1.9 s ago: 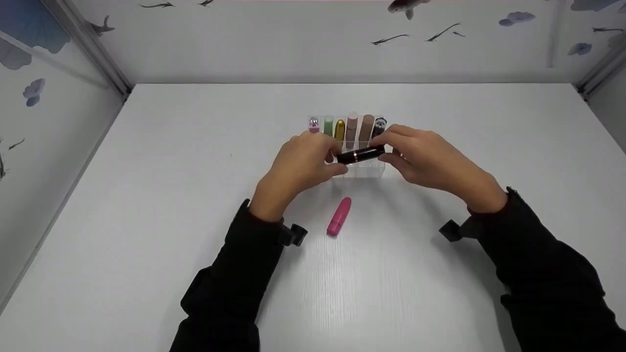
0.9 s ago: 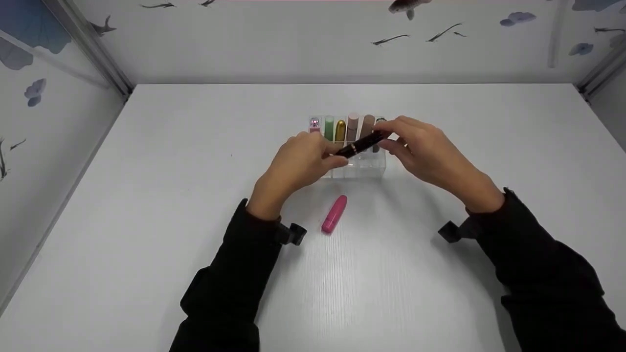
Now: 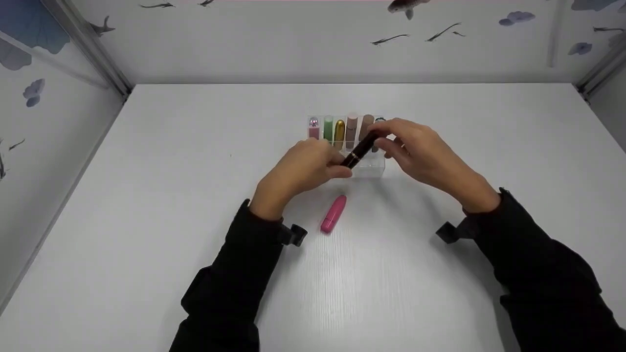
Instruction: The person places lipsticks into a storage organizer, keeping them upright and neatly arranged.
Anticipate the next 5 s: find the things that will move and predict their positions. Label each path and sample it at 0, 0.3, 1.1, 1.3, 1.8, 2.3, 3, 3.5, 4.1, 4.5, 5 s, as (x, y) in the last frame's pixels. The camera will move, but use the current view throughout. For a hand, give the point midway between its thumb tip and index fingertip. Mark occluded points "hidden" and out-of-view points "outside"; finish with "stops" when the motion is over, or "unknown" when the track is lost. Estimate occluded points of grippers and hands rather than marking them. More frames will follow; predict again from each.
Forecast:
black lipstick with gold band: (360, 151) (362, 152) (369, 157) (369, 159) (368, 160) (373, 147) (379, 136) (379, 137) (378, 143) stops
left hand: (352, 177) (355, 181) (365, 189) (365, 189) (366, 190) (357, 171) (320, 157) (322, 169) stops
right hand: (377, 142) (377, 140) (373, 144) (372, 146) (372, 147) (380, 136) (384, 130) (386, 131) (385, 136) stops

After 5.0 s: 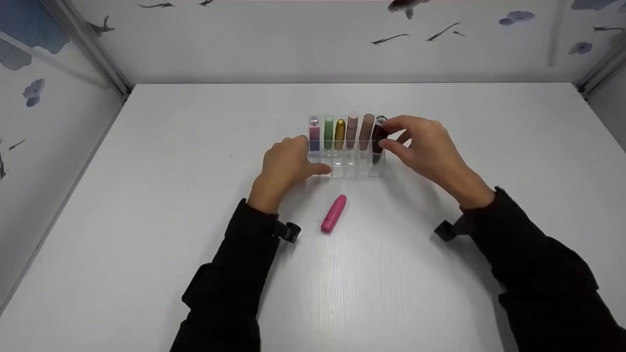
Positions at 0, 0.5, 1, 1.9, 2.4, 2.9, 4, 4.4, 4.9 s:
left hand: (323, 168) (323, 167) (322, 167) (323, 167) (322, 169) (322, 170) (347, 193) (347, 201) (344, 203)
right hand: (386, 138) (384, 145) (386, 171) stops

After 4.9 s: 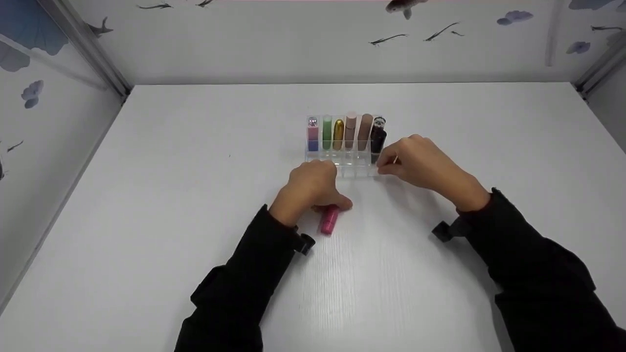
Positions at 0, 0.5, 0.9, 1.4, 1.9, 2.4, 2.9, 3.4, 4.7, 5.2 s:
bright pink lipstick: (331, 215) (334, 209) (352, 182) (364, 154) (366, 136) (358, 125) (359, 126) (360, 131) (358, 142) (357, 145)
left hand: (343, 203) (345, 199) (361, 170) (368, 141) (359, 127) (349, 118) (351, 120) (355, 122) (358, 125) (362, 127)
right hand: (383, 173) (383, 173) (383, 173) (384, 172) (383, 171) (382, 137) (376, 148) (375, 154) (369, 169) (365, 175)

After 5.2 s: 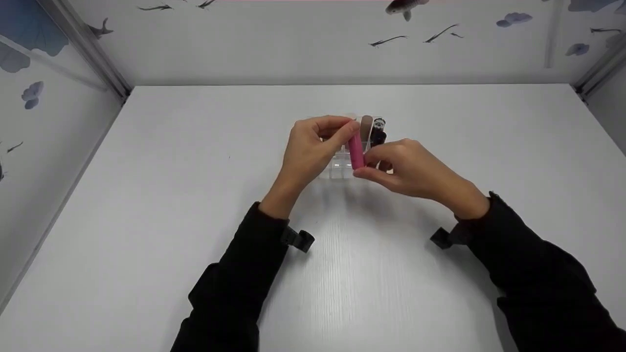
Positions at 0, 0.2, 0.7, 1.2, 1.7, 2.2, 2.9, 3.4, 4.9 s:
bright pink lipstick: (356, 147) (356, 149) (356, 150) (347, 134) (340, 135) (338, 140) (337, 150) stops
left hand: (361, 129) (364, 129) (367, 131) (359, 121) (351, 125) (349, 130) (346, 140) (346, 140) (246, 156)
right hand: (364, 177) (363, 179) (363, 181) (371, 175) (382, 175) (384, 175) (382, 175) (383, 174) (467, 147)

